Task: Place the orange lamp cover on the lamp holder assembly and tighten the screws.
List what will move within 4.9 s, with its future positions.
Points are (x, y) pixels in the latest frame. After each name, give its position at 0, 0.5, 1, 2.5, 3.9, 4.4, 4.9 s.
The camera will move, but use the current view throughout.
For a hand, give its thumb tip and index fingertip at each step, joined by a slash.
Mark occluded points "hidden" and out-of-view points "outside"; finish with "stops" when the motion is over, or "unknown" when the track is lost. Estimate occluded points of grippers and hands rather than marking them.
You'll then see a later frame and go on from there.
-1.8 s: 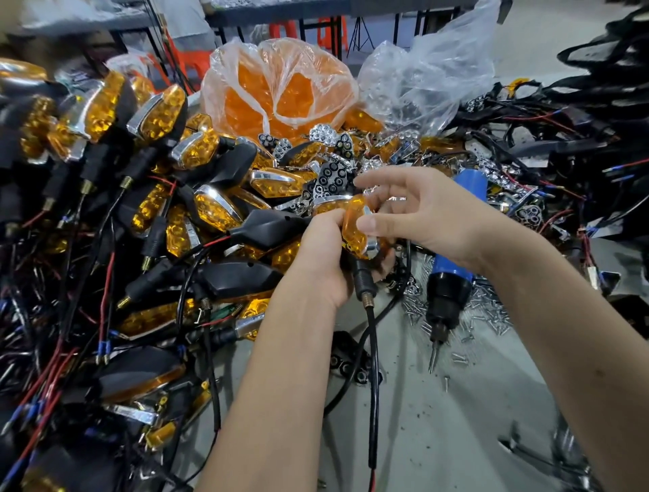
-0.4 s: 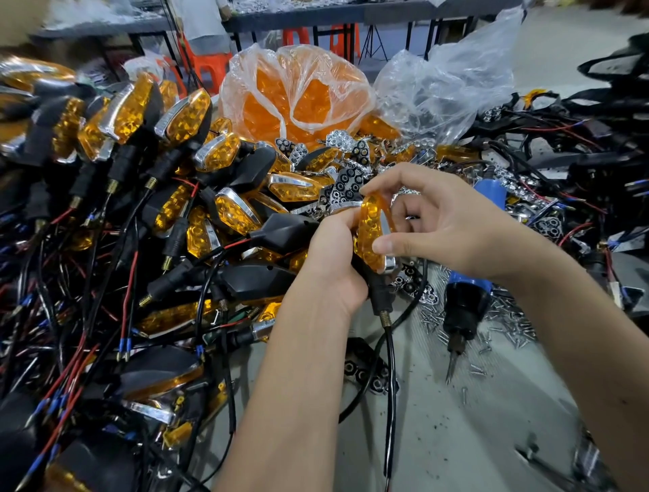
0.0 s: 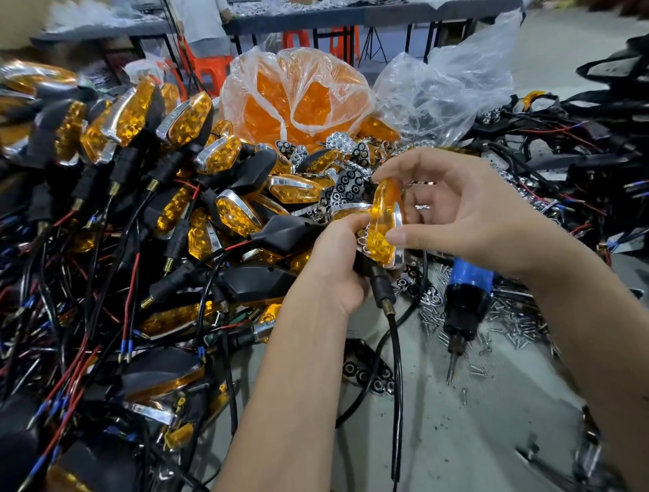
orange lamp cover with chrome trim: (385, 223) (394, 231) (389, 217) (378, 237) (417, 199) (406, 154) (393, 169)
black lamp holder with cable: (374, 272) (379, 276) (380, 272) (372, 271) (397, 195) (396, 204) (407, 152)
left hand: (374, 222)/(392, 225) (383, 216)/(398, 221) (383, 215)/(396, 221) (335, 179)/(402, 211) (406, 210)/(389, 198) (381, 172)/(380, 170) (337, 166)/(335, 138)
right hand: (389, 241)/(377, 186) (404, 195)/(391, 208) (394, 237)/(370, 179) (379, 241)/(358, 196) (423, 195)/(405, 166) (391, 170)/(376, 155) (389, 196)/(394, 147)

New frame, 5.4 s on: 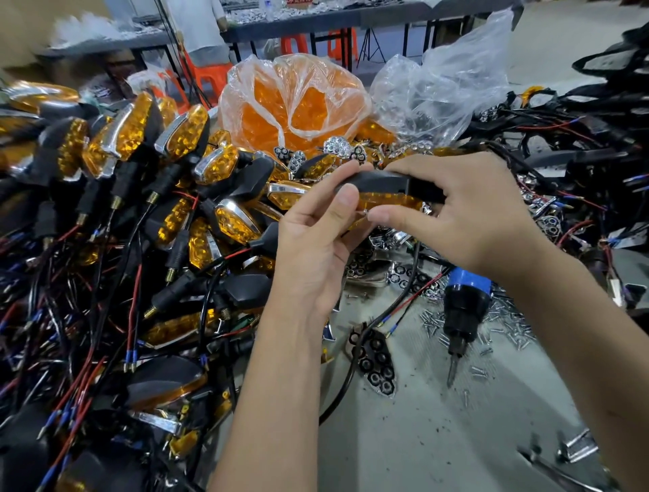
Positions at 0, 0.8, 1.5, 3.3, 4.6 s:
orange lamp cover with chrome trim: (385, 202) (388, 214) (350, 215) (327, 172) hidden
black lamp holder with cable: (385, 184) (392, 237) (366, 236) (343, 198) (355, 250)
left hand: (354, 193)/(363, 169) (351, 160)/(371, 194) (291, 187)/(332, 220) (260, 185)/(327, 186) (365, 188)/(361, 213)
right hand: (371, 203)/(378, 181) (386, 171)/(406, 235) (368, 242)/(360, 223) (351, 224)/(363, 200) (406, 225)/(402, 237)

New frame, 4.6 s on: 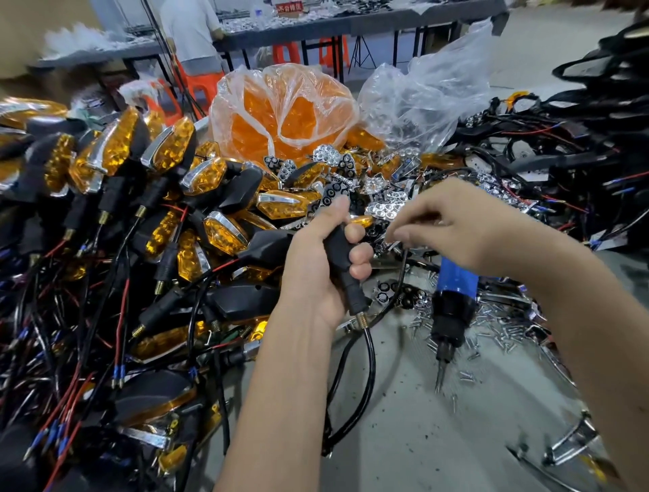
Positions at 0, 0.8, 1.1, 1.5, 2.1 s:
black lamp holder with cable: (342, 259) (358, 259) (364, 261) (376, 250) (363, 245)
small silver screw: (390, 244) (365, 227) (367, 229) hidden hidden
left hand: (350, 198)/(347, 222) (350, 214)/(380, 235) (343, 220)/(384, 236) (344, 210)/(379, 220) (331, 204)/(371, 213)
right hand: (392, 233)/(388, 245) (373, 228)/(371, 223) (372, 232)/(376, 236) (377, 221)/(385, 227) (363, 214)/(363, 229)

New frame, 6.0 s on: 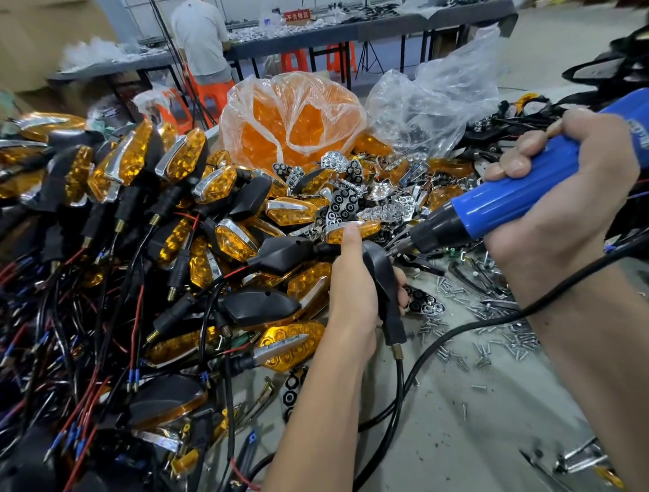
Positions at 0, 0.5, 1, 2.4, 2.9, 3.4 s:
orange lamp cover with chrome trim: hidden hidden (348, 262) (271, 119) (198, 124) hidden
black lamp holder with cable: (382, 282) (396, 286) (366, 258) (234, 139) (168, 140) hidden
left hand: (352, 220)/(403, 275) (381, 236)/(413, 269) (346, 222)/(372, 234) (143, 192)/(153, 179) (104, 206)/(99, 192) (294, 187)/(288, 168)

